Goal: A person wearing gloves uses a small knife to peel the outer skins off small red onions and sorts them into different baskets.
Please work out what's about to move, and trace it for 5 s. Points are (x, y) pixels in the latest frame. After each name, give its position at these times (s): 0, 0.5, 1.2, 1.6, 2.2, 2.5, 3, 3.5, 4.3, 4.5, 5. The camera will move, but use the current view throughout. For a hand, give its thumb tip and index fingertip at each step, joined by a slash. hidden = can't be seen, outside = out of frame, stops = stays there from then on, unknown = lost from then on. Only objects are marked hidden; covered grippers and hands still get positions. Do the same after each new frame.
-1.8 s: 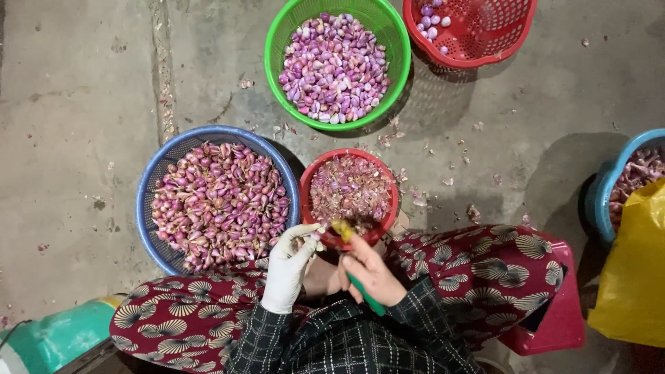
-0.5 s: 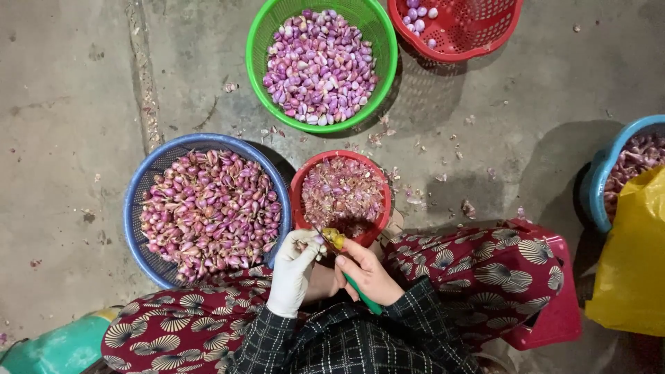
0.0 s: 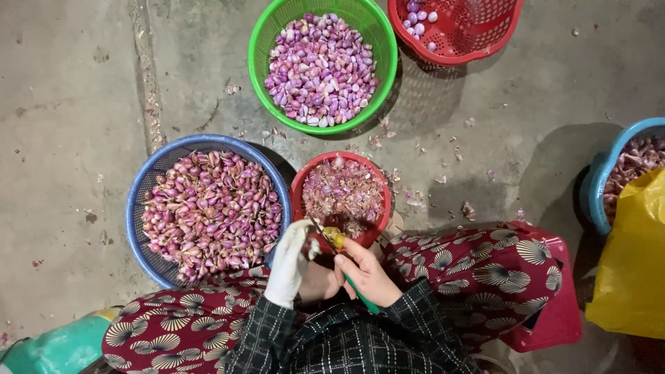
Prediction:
small knife with green handle: (342, 266) (353, 260) (373, 251) (364, 276) (368, 262) (368, 255) (342, 257) (340, 261) (348, 255) (341, 263) (339, 260)
small red onion: (312, 238) (321, 219) (334, 194) (334, 245) (317, 218) (319, 186) (319, 229) (313, 235) (326, 236) (317, 233) (306, 244)
left hand: (304, 231)/(316, 222) (333, 185)/(337, 183) (339, 200)/(339, 187) (345, 261)/(340, 238) (329, 226)/(333, 221) (317, 189)/(329, 171) (320, 235)/(323, 212) (317, 240)/(318, 222) (324, 247)/(327, 229) (313, 239)/(314, 219) (317, 248)/(313, 232)
right hand: (338, 258)/(327, 237) (353, 244)/(336, 227) (379, 242)/(365, 227) (365, 266)/(356, 233) (368, 251)/(370, 217) (369, 246)/(362, 221) (339, 256)/(330, 225) (339, 262)/(330, 227) (344, 252)/(340, 223) (339, 260)/(328, 230) (336, 263)/(328, 231)

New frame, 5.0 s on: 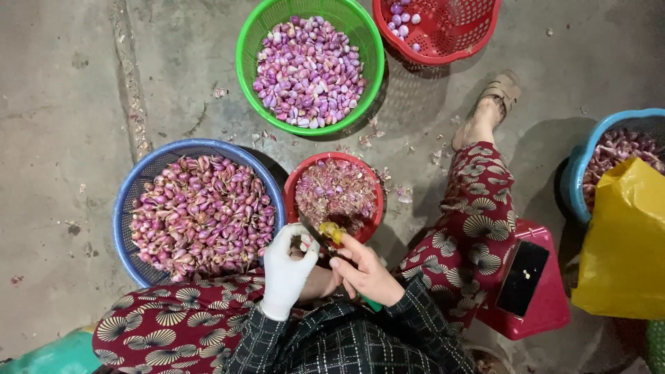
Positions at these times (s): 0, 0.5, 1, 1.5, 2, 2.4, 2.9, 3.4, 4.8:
small knife with green handle: (337, 260) (353, 250) (346, 252) (333, 262) (341, 259) (333, 257) (333, 265) (334, 264) (338, 270)
small red onion: (304, 245) (309, 147) hidden hidden hidden hidden hidden hidden hidden
small red onion: hidden hidden (236, 181) (306, 243) (318, 239) (308, 240) (304, 240) (305, 243) (308, 244)
left hand: (315, 248)/(310, 232) (278, 170)/(279, 153) (243, 178)/(238, 176) (301, 243)/(308, 232) (315, 248)/(318, 233) (307, 244)/(307, 229) (304, 247)/(306, 229) (302, 247)/(305, 237) (306, 251)/(307, 240)
right hand: (334, 263)/(325, 232) (351, 243)/(351, 213) (345, 245)/(343, 216) (329, 258)/(317, 225) (339, 250)/(329, 224) (335, 258)/(323, 235) (333, 264)/(320, 226) (335, 268)/(320, 236) (337, 270)/(319, 239)

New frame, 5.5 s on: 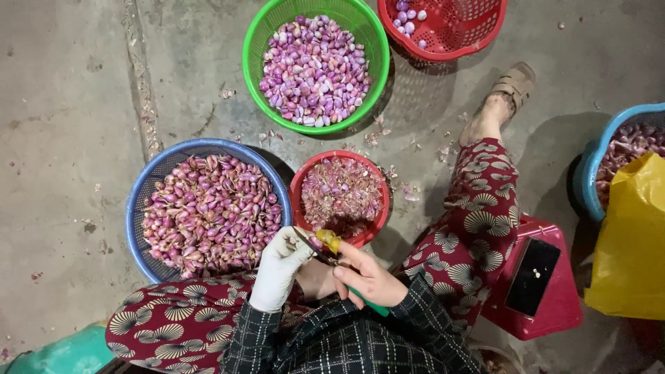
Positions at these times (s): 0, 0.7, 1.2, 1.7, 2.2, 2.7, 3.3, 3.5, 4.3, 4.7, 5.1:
small knife with green handle: (337, 269) (340, 267) (346, 262) (341, 268) (342, 271) (342, 264) (342, 264) (342, 265) (339, 265) (340, 265) (350, 255)
left hand: (312, 247)/(310, 237) (311, 251)/(312, 238) (315, 245)/(312, 221) (311, 244)/(312, 228) (314, 250)/(318, 237) (315, 249)/(312, 233) (316, 249)/(313, 232) (317, 251)/(311, 235) (307, 240)/(312, 232) (311, 245)/(313, 228) (311, 242)/(319, 226)
right hand: (336, 270)/(320, 237) (339, 271)/(324, 243) (342, 254)/(337, 219) (339, 262)/(327, 230) (339, 262)/(327, 230) (345, 258)/(328, 233) (343, 259)/(329, 229) (339, 259)/(325, 235) (337, 260)/(324, 229) (338, 260)/(323, 232) (349, 246)/(334, 226)

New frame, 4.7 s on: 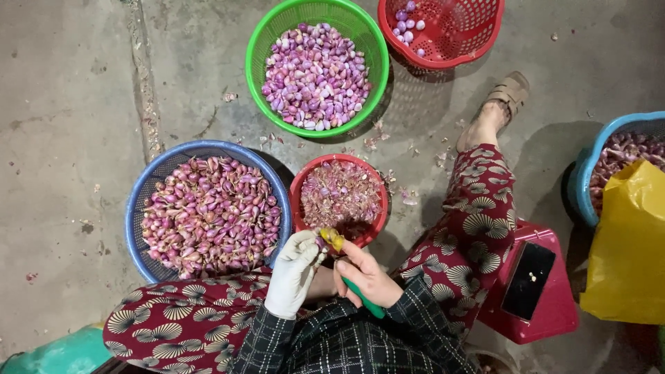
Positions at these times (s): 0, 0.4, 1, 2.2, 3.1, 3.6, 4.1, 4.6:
small knife with green handle: (341, 270) (351, 260) (346, 269) (352, 259) (340, 265) (347, 263) (337, 266) (337, 266)
left hand: (313, 250)/(314, 233) (312, 247)/(320, 232) (314, 246)/(318, 232) (258, 186)/(258, 182) (317, 245)/(316, 239) (308, 240)/(312, 225) (314, 246)/(313, 231) (315, 251)/(311, 237)
right hand: (340, 265)/(325, 237) (350, 251)/(336, 232) (344, 259)/(329, 242) (349, 254)/(346, 223) (336, 260)/(332, 230) (345, 254)/(335, 229) (338, 270)/(331, 233) (338, 269)/(327, 238)

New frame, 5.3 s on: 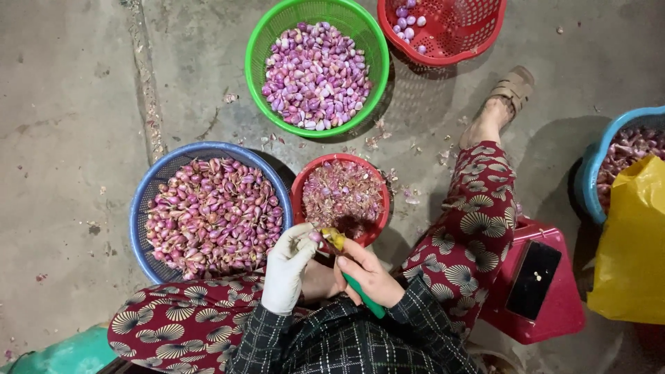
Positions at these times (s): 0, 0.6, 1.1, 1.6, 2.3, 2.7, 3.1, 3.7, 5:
small knife with green handle: (342, 267) (342, 272) (342, 267) (342, 266) (343, 269) (343, 270) (351, 268) (360, 258) (370, 260)
small red onion: (316, 238) (315, 240) (316, 242) (317, 244) (317, 243) (319, 241) (325, 239) (310, 198) hidden
left hand: (313, 246)/(312, 225) (314, 249)/(315, 234) (315, 250)/(312, 235) (317, 252)/(314, 240) (315, 252)/(313, 236) (318, 251)/(319, 233) (319, 248)/(321, 229) (305, 204)/(303, 182) (323, 222)/(324, 225)
right hand: (342, 260)/(325, 239) (341, 265)/(326, 237) (344, 263)/(329, 233) (346, 264)/(331, 238) (343, 263)/(326, 242) (341, 263)/(326, 244) (347, 257)/(335, 234) (358, 241)/(361, 217) (369, 239)/(368, 218)

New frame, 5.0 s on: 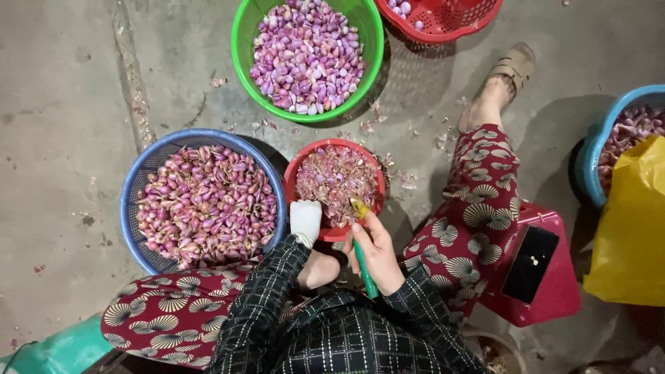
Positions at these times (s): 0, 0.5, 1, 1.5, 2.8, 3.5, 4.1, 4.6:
small knife with green handle: (359, 247) (355, 248) (357, 242) (377, 224) (404, 241) (343, 271) stops
left hand: (313, 207)/(314, 210) (313, 209)/(312, 210) (250, 136)/(250, 132) (223, 152)/(222, 152) (301, 92)/(310, 85) (315, 237)/(318, 222) (323, 249)/(319, 235) (324, 250)/(322, 243)
right hand: (358, 225)/(356, 203) (354, 227)/(352, 204) (356, 228)/(352, 205) (377, 216)/(377, 193) (406, 230)/(404, 204) (341, 265)/(335, 227) (346, 254)/(338, 230) (345, 267)/(337, 232)

